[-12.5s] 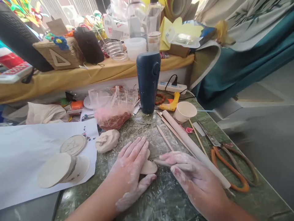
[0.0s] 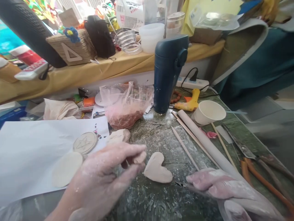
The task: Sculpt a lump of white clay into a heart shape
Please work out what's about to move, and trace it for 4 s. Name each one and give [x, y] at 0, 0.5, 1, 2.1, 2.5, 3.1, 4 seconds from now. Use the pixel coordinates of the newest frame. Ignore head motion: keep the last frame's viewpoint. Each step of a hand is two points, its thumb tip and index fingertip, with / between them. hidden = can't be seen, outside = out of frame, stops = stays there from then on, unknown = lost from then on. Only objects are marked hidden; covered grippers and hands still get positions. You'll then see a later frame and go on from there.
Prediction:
flat white clay heart: [157, 169] [157, 169] [157, 169] [162, 173] [159, 165] [159, 163] [158, 170]
gray pen-like sculpting knife: [202, 192] [209, 216] [200, 193] [192, 171] [187, 175] [196, 179] [215, 187]
small scrap of white clay: [140, 158] [168, 182] [173, 179] [179, 163] [177, 163] [180, 166] [180, 166]
left hand: [141, 162]/[146, 153] [162, 183]/[170, 178] [167, 181]/[173, 177] [163, 177]/[170, 156] [161, 171]/[163, 151] [161, 174]/[166, 152] [159, 184]/[170, 159]
right hand: [229, 205]/[209, 192] [186, 207]/[177, 181] [185, 186]/[172, 173] [192, 169]/[178, 159] [188, 172]/[178, 159] unknown

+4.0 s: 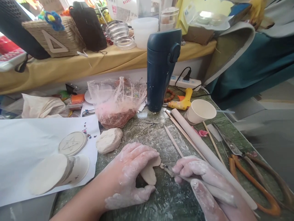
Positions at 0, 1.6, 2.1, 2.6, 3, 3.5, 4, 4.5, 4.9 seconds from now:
gray pen-like sculpting knife: [204, 186] hidden [205, 196] [213, 187] [196, 182] [196, 179] [186, 172] [190, 169] [187, 168]
left hand: [150, 185]/[161, 159] outside/[168, 217] [155, 182]/[167, 178] [159, 190]/[161, 155] [157, 189]/[164, 157] [153, 183]/[163, 159] [152, 173]/[162, 156] [148, 167]/[162, 157] [150, 163]/[164, 157]

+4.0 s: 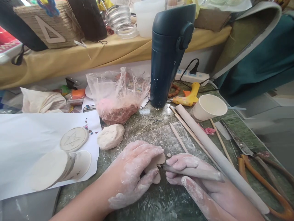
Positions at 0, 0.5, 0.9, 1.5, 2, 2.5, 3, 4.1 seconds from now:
flat white clay heart: [155, 166] [155, 167] [154, 168] [154, 168] [154, 168] [154, 168] [153, 168] [152, 177]
gray pen-like sculpting knife: [192, 173] [197, 169] [193, 168] [190, 161] [191, 159] [190, 163] [207, 176] [186, 193]
left hand: [155, 171]/[166, 154] [150, 165]/[166, 155] [153, 161]/[168, 156] [151, 160]/[167, 155] [151, 160]/[166, 155] [150, 160]/[166, 156] [163, 187]/[165, 151] [151, 188]/[166, 166]
right hand: [181, 175]/[170, 175] [183, 174]/[172, 169] [182, 174]/[170, 169] [180, 166]/[172, 168] [180, 159]/[174, 160] [179, 161]/[179, 164] [198, 173]/[193, 165] [185, 191]/[182, 208]

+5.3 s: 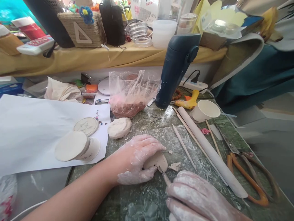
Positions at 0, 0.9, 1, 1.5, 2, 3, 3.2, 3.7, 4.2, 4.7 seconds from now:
gray pen-like sculpting knife: [167, 180] [179, 155] [178, 156] [177, 157] [179, 157] [179, 155] [179, 156] [180, 153] [179, 153] [177, 156]
right hand: [174, 212]/[164, 210] [177, 151]/[182, 151] [177, 152]/[181, 152] [179, 150]/[182, 156] [181, 151]/[185, 160] [182, 149]/[186, 158] [183, 150]/[187, 159] [185, 146]/[188, 155] [183, 147]/[185, 154] [183, 148]/[184, 156]

